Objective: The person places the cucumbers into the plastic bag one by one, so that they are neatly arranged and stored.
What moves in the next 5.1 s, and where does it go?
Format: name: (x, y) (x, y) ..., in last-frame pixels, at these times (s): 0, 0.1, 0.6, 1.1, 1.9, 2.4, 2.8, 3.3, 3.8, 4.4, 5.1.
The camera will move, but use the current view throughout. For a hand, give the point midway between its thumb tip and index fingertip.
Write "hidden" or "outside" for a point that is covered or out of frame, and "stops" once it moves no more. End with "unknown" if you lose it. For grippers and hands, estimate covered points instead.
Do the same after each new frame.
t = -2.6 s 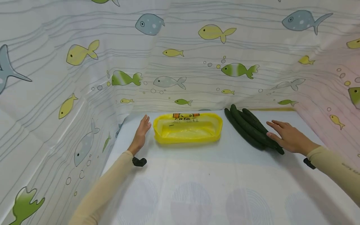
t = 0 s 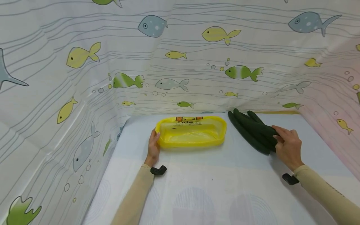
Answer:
curved dark green cucumber: (255, 128) (255, 127) (254, 123) (246, 121) (239, 118) (225, 124) (211, 128) (204, 132) (198, 135) (190, 134) (189, 137)
right hand: (273, 131) (274, 130) (273, 125) (264, 124) (259, 121) (246, 126) (230, 127) (220, 129) (213, 129) (203, 128) (204, 133)

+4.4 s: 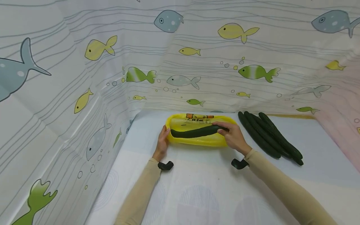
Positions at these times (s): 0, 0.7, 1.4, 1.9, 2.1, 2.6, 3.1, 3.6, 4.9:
right hand: (213, 127) (214, 132) (216, 137) (217, 136) (216, 135) (212, 134) (211, 132) (239, 126) (284, 145)

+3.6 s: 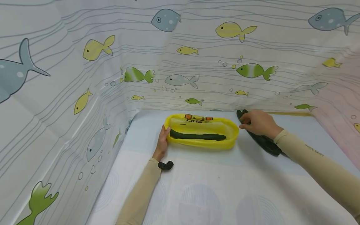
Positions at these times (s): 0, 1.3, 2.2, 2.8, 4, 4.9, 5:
long dark green cucumber: (275, 133) (275, 133) (275, 132) (279, 129) (266, 119) (244, 112) (241, 112)
right hand: (238, 125) (282, 143) (284, 143) (290, 137) (287, 126) (266, 117) (263, 117)

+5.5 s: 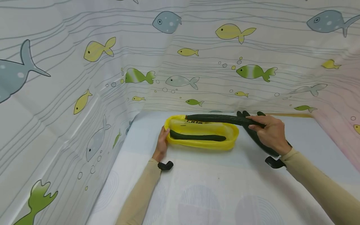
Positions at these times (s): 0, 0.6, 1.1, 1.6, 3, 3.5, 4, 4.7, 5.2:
long dark green cucumber: (222, 118) (210, 126) (202, 126) (200, 128) (201, 130) stops
right hand: (246, 122) (230, 127) (219, 126) (214, 128) (215, 133) (216, 135) (216, 136) (214, 137) (223, 135)

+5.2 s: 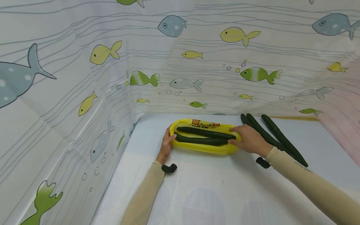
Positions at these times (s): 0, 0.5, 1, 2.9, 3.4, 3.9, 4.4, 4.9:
straight dark green cucumber: (284, 139) (284, 139) (284, 139) (285, 139) (284, 136) (284, 133) (283, 129) (271, 126)
right hand: (227, 137) (265, 137) (293, 147) (292, 151) unknown

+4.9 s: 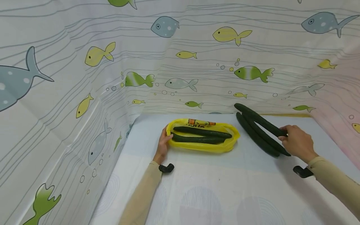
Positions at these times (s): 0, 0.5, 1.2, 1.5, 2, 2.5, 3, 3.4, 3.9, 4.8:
straight dark green cucumber: (264, 123) (248, 126) (221, 132) (211, 133) (204, 131) (200, 131) stops
right hand: (279, 134) (262, 135) (239, 136) (229, 136) (217, 133) (212, 134) (210, 134) (209, 134) (207, 134) (205, 134)

